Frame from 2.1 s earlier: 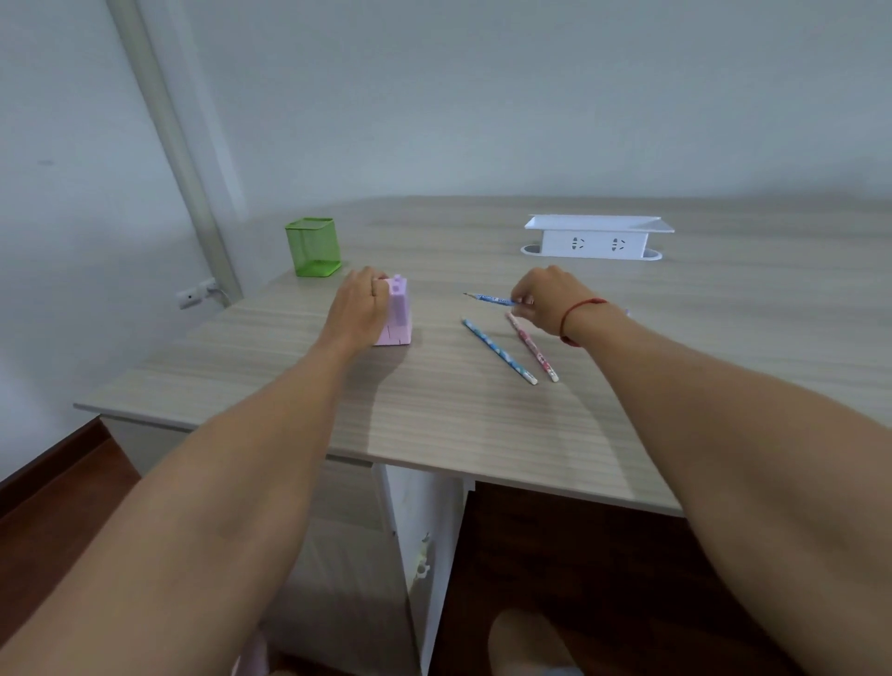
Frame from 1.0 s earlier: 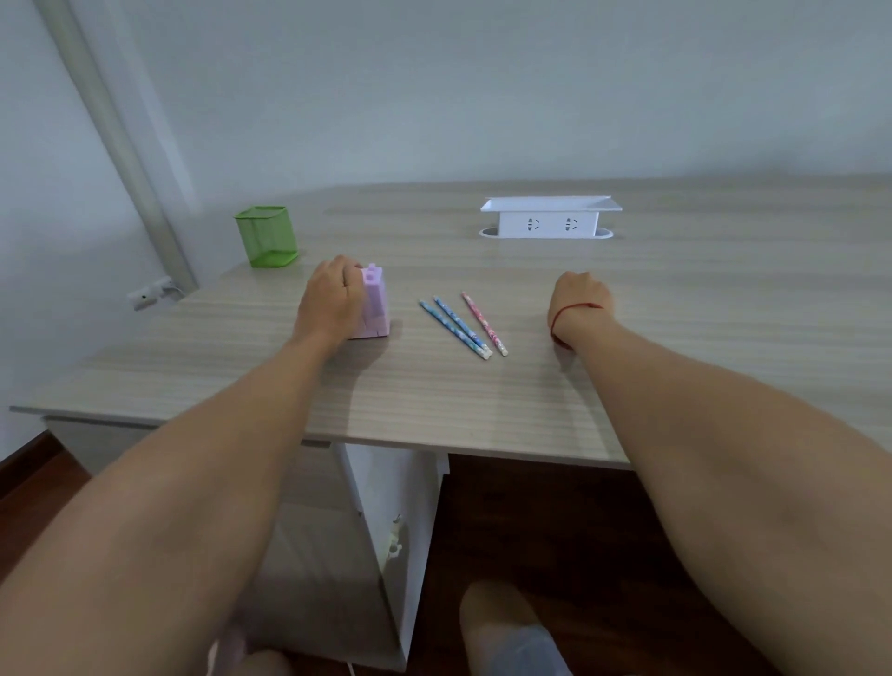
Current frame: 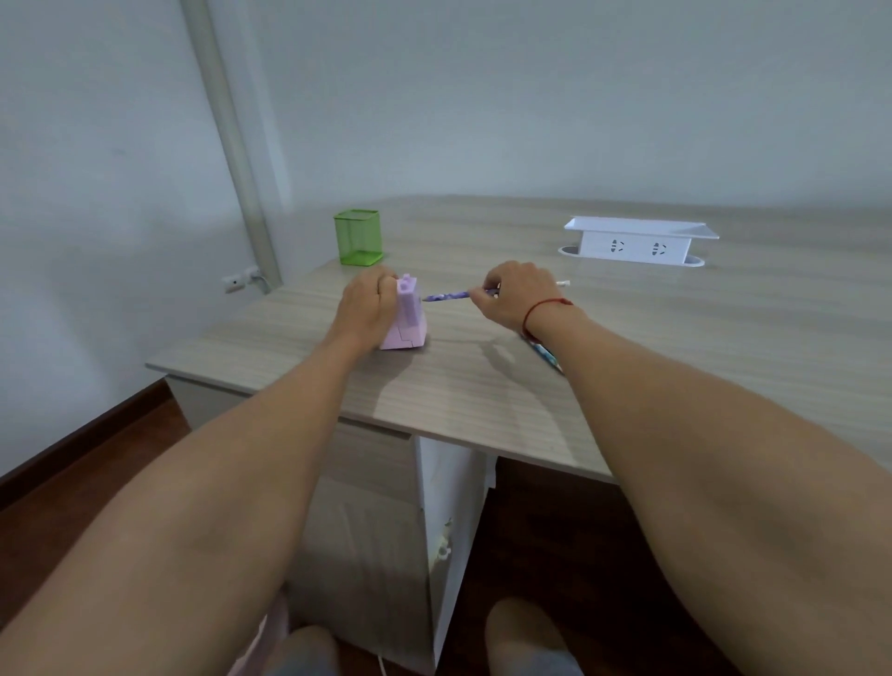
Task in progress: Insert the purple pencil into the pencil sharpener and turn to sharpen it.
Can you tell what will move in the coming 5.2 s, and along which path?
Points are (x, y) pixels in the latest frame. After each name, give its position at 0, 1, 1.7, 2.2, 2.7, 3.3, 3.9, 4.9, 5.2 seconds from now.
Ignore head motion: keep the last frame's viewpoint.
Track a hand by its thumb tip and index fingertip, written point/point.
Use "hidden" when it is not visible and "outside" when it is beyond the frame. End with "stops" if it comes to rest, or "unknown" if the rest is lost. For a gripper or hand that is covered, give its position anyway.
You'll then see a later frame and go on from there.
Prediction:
pink and lilac crank pencil sharpener: (404, 314) (404, 317) (397, 313) (385, 316) (380, 316) (383, 310) (372, 305) stops
purple patterned pencil: (491, 291) (474, 300) (466, 298) (455, 284) stops
left hand: (382, 279)/(395, 292) (384, 277)/(398, 287) (386, 274)/(398, 281) (342, 337)/(346, 325) (347, 336)/(348, 353) (341, 315)/(347, 318) (332, 318)/(337, 319) (328, 276)/(336, 282) (342, 328)/(343, 332)
right hand: (473, 286)/(484, 300) (447, 287)/(465, 317) (446, 276)/(460, 307) (386, 328)/(372, 274) (380, 319)/(374, 276) (377, 310)/(372, 289) (370, 310)/(370, 286) stops

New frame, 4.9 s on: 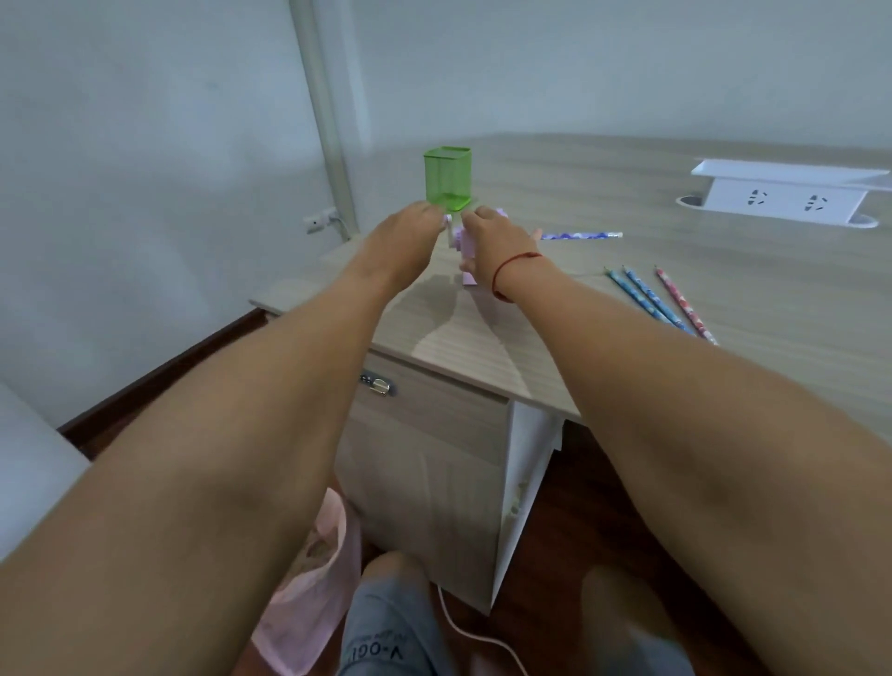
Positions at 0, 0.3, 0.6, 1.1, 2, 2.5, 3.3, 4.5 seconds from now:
left hand: (427, 220)/(433, 227) (435, 277)/(435, 281) (432, 254)/(434, 255) (433, 202)/(434, 213) (426, 204)/(436, 208) (435, 266)/(437, 272) (429, 232)/(437, 235) (437, 256)/(431, 264)
right hand: (468, 261)/(467, 237) (463, 260)/(464, 235) (465, 249)/(464, 228) (469, 247)/(468, 229) (467, 248)/(464, 222) (464, 242)/(464, 222) stops

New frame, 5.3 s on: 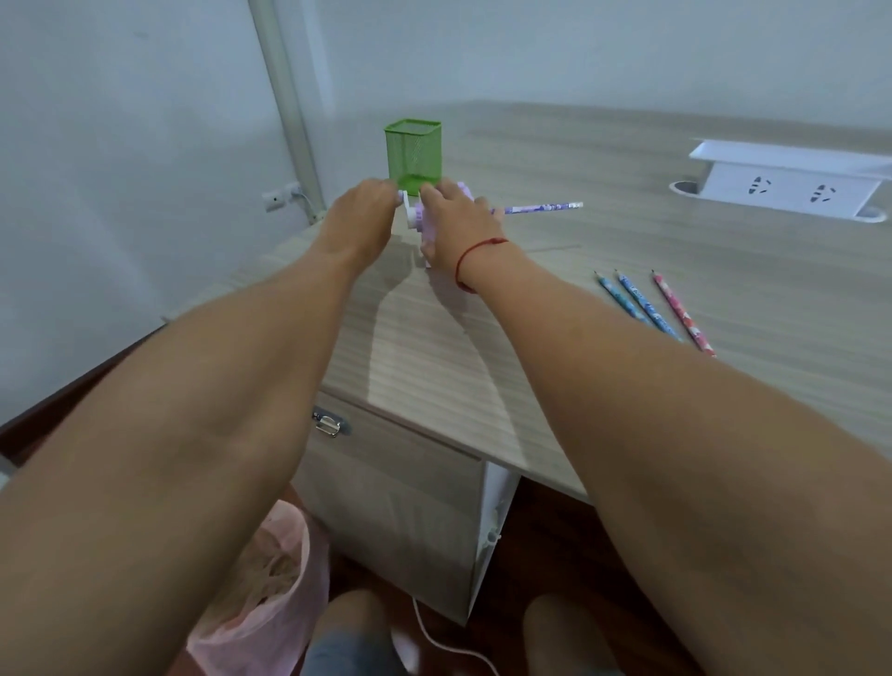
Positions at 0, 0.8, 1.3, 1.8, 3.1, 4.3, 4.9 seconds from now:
pink and lilac crank pencil sharpener: (431, 224) (429, 225) (428, 222) (432, 214) (427, 218) (474, 255) (473, 254)
purple patterned pencil: (528, 209) (528, 209) (528, 209) (528, 209) (528, 209) (558, 255) (555, 243)
left hand: (381, 199)/(383, 205) (393, 223)/(391, 228) (401, 252)/(394, 263) (386, 196)/(393, 195) (401, 242)/(399, 246) (462, 206)/(454, 218) (476, 212)/(461, 216)
right hand: (436, 238)/(429, 197) (433, 230)/(429, 199) (432, 228)/(428, 198) (438, 210)/(433, 190) (427, 225)/(424, 198) (531, 243)/(512, 233) (542, 224)/(517, 222)

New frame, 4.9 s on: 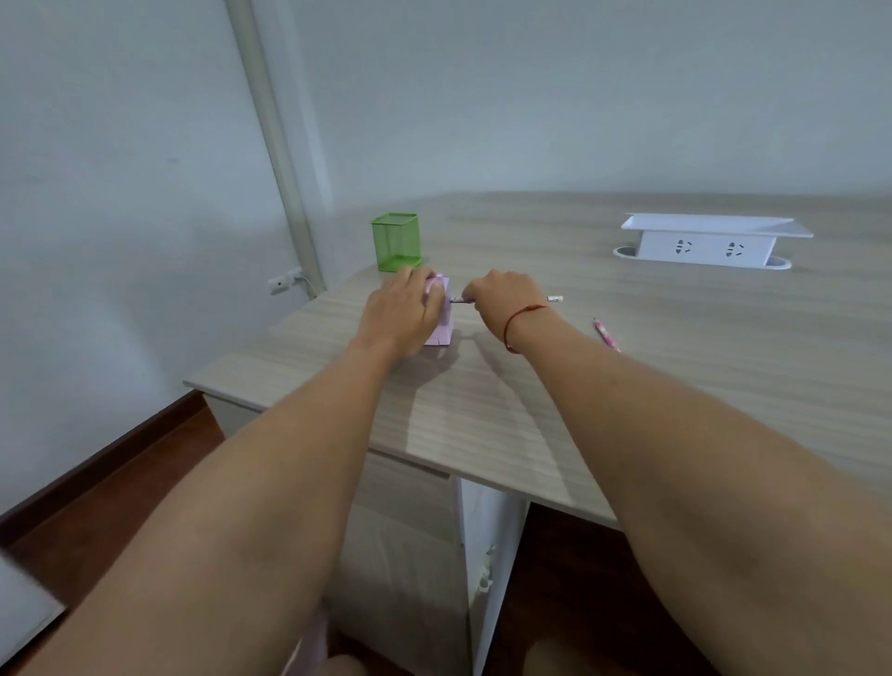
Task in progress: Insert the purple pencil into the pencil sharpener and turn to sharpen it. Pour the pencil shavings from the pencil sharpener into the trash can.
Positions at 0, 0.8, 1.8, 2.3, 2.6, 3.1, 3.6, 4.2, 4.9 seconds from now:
pink and lilac crank pencil sharpener: (438, 312) (426, 314) (444, 328) (445, 328) (441, 323) (433, 326) (427, 334) hidden hidden
pink shavings drawer: hidden hidden hidden hidden hidden (465, 341) (454, 248) (27, 311) (122, 550)
purple patterned pencil: (502, 300) (549, 293) (564, 365) hidden hidden hidden (564, 377) hidden hidden
left hand: (438, 280)/(430, 284) (419, 286)/(418, 287) (439, 295)/(440, 292) (433, 291)/(442, 298) (431, 292)/(438, 307) (418, 295)/(426, 299) (412, 251)/(401, 234) outside/(26, 326) (104, 564)/(92, 546)
right hand: (492, 286)/(475, 286) (572, 290)/(557, 293) (540, 336)/(564, 339) (467, 346)/(480, 306) (423, 367)/(447, 341) (460, 356)/(471, 347) (444, 267)/(473, 245) outside/(60, 312) (110, 569)/(140, 551)

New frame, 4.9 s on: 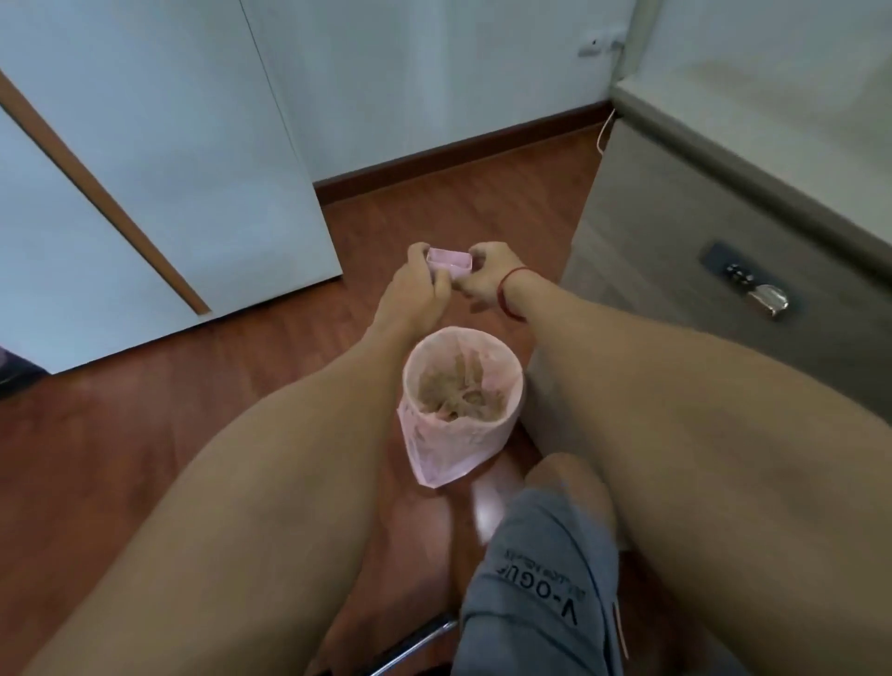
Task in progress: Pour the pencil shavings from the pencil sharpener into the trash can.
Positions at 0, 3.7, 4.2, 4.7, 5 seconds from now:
pink shavings drawer: (449, 263) hidden (452, 297) (556, 53) outside

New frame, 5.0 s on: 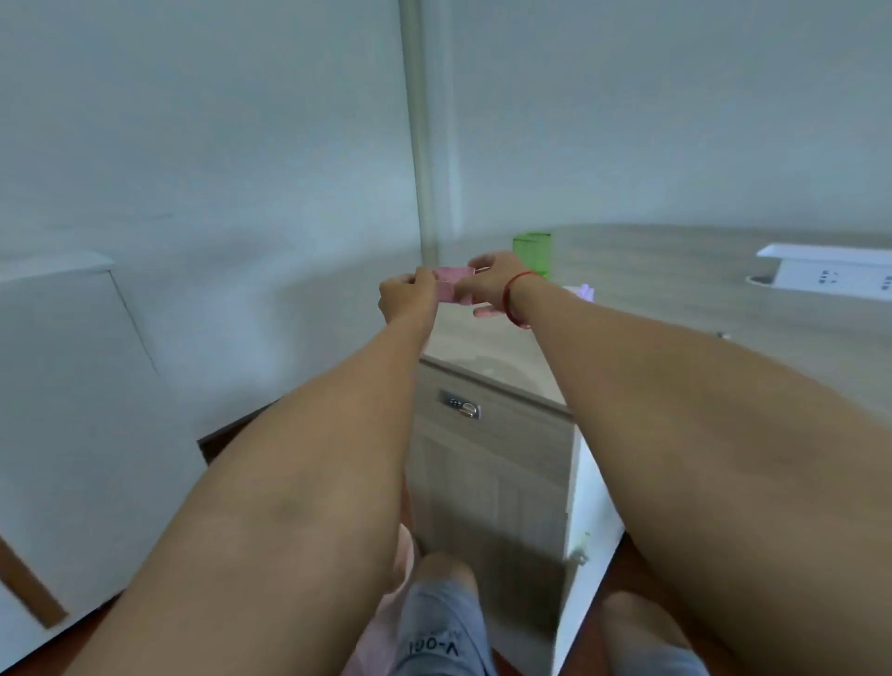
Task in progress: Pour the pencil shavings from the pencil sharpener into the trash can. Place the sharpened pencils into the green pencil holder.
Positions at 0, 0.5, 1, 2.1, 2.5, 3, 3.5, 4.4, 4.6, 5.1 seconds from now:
pink and lilac crank pencil sharpener: (580, 294) (577, 319) (563, 307) (541, 304) (535, 306) stops
pink shavings drawer: (452, 284) (632, 296) (604, 325) (548, 329) stops
purple patterned pencil: (678, 358) (678, 358) (678, 358) (678, 358) (678, 358) (684, 364) (689, 369) (606, 256) (564, 210) (516, 182)
teal-blue patterned pencil: hidden hidden hidden (716, 363) (716, 363) (716, 363) (715, 364) (672, 279) (622, 228) (551, 183)
left hand: (422, 275)/(437, 282) (588, 276)/(584, 279) (572, 284)/(570, 296) (553, 285)/(547, 291) (545, 289)/(532, 288) (573, 273)/(551, 256) (682, 343)/(642, 331) (605, 245)/(602, 248) (566, 203)/(563, 204) (519, 181)/(514, 178)
right hand: (453, 295)/(467, 269) (632, 301)/(650, 285) (609, 334)/(613, 313) (530, 329)/(552, 313) (526, 330)/(539, 320) (628, 319)/(635, 306) (698, 356)/(714, 350) (671, 273)/(677, 272) (618, 220)/(623, 225) (548, 183)/(554, 180)

